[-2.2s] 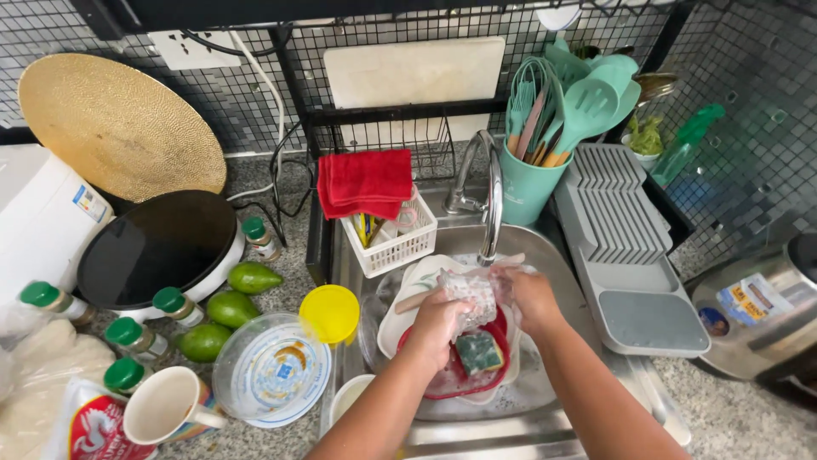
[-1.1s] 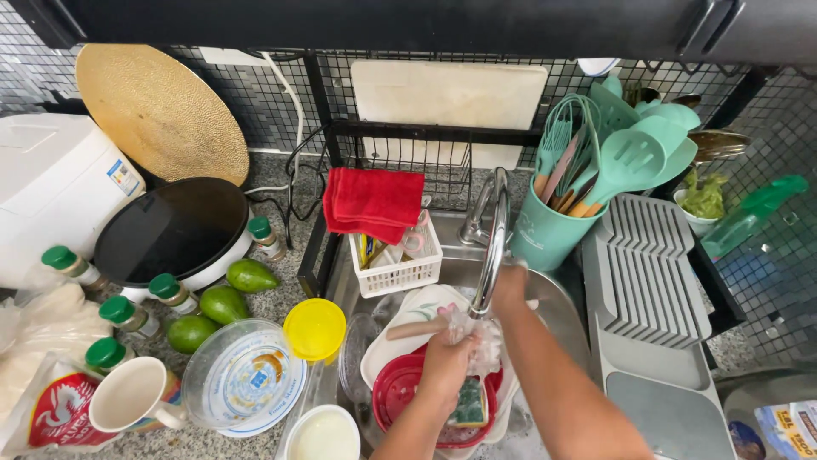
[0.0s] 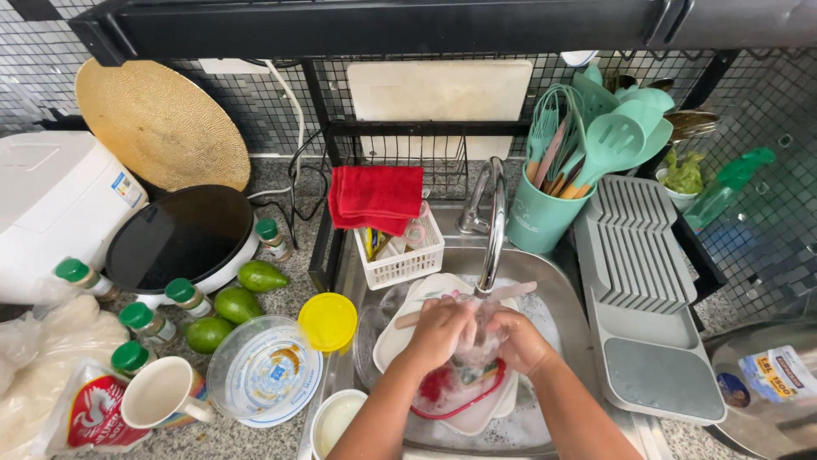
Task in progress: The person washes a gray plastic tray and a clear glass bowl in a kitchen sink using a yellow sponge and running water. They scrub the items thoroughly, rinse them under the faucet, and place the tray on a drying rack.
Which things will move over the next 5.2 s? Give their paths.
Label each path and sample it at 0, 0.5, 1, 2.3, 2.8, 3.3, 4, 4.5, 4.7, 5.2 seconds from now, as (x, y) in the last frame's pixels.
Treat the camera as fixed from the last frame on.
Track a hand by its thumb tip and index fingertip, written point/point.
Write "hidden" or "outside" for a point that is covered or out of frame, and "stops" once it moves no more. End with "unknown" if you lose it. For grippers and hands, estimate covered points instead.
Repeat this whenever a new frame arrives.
clear cut-glass bowl: (477, 332) (471, 329) (472, 338) (481, 336) (447, 335) (450, 335) (459, 330) (478, 336) (467, 340) (460, 327)
left hand: (478, 329)/(474, 333) (456, 322)/(467, 313) (450, 313)/(459, 306) (472, 298)/(475, 298) (432, 303)/(451, 312) (437, 309)/(467, 317) (436, 313)/(467, 317) (456, 310)/(479, 314) (453, 309)/(476, 308) (434, 295)/(461, 297)
right hand: (491, 321)/(475, 315) (487, 326)/(482, 299) (455, 342)/(453, 330) (488, 304)/(477, 306) (441, 316)/(440, 322) (449, 335)/(446, 333) (475, 310)/(479, 299) (503, 331)/(491, 306) (485, 337)/(470, 306) (483, 319)/(474, 298)

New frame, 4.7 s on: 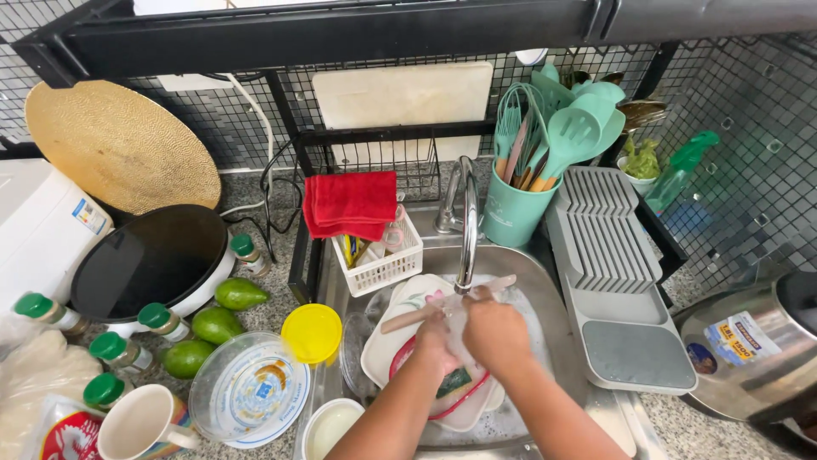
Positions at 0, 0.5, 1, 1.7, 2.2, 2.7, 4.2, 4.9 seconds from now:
clear cut-glass bowl: (458, 327) (451, 314) (440, 317) (443, 326) (447, 326) (441, 327) (454, 316) (439, 309)
left hand: (442, 299)/(464, 296) (424, 286)/(449, 285) (439, 303)/(447, 297) (437, 301)/(439, 299) (441, 298)/(452, 307) (442, 297)/(454, 295) (430, 297)/(445, 294) (413, 292)/(446, 294)
right hand: (475, 321)/(458, 293) (472, 304)/(461, 284) (447, 314)/(442, 303) (450, 336)/(447, 322) (437, 305)/(432, 314) (430, 320)/(425, 309) (476, 279)/(470, 288) (436, 337)/(427, 325)

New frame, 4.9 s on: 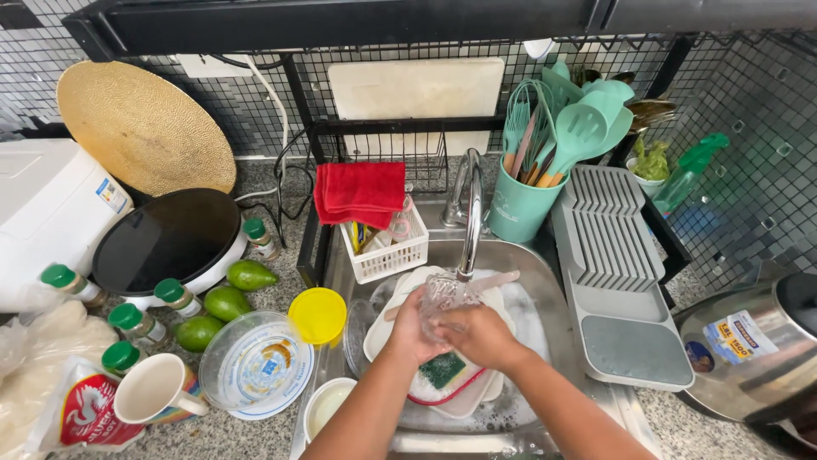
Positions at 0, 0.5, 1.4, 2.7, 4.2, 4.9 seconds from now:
clear cut-glass bowl: (447, 307) (447, 312) (457, 310) (439, 309) (442, 307) (469, 278)
small chrome faucet handle: hidden hidden (484, 227) (479, 219) (479, 216) (476, 213)
left hand: (421, 288)/(455, 292) (425, 294)/(462, 294) (427, 290)/(451, 291) (408, 293)/(422, 288) (413, 289)/(433, 289) (437, 256)/(454, 259)
right hand: (443, 334)/(434, 322) (448, 353)/(439, 325) (476, 246)/(479, 231) (480, 213)/(476, 226) (473, 242)/(480, 215) (471, 224)/(470, 210)

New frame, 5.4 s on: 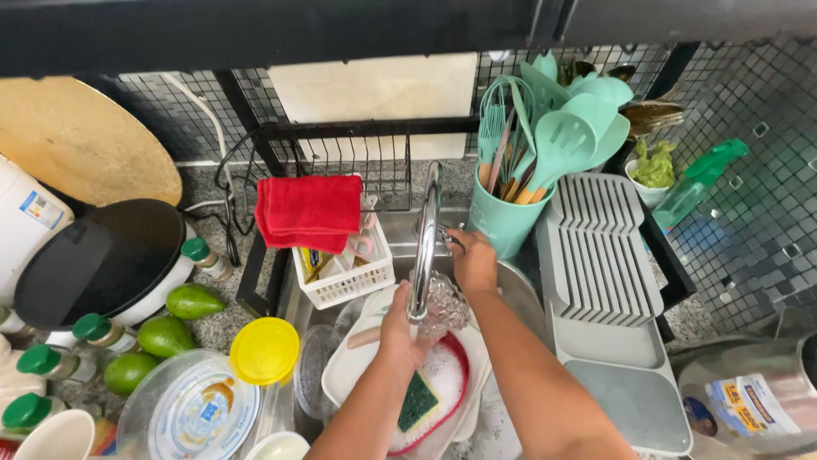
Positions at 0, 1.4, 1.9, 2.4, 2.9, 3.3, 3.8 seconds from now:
clear cut-glass bowl: (440, 307) (388, 330) (378, 339) (387, 374) (377, 380) (373, 369) (343, 362)
left hand: (404, 282)/(423, 290) (347, 311)/(361, 308) (337, 319)/(352, 319) (383, 359)/(370, 345) (382, 364)/(369, 334) (381, 370)/(374, 331) (335, 416)/(333, 310)
right hand: (451, 244)/(450, 230) (423, 328)/(432, 319) (429, 358)/(438, 348) (419, 382)/(421, 383) (381, 416)/(392, 341) (338, 406)/(377, 330) (337, 385)/(359, 332)

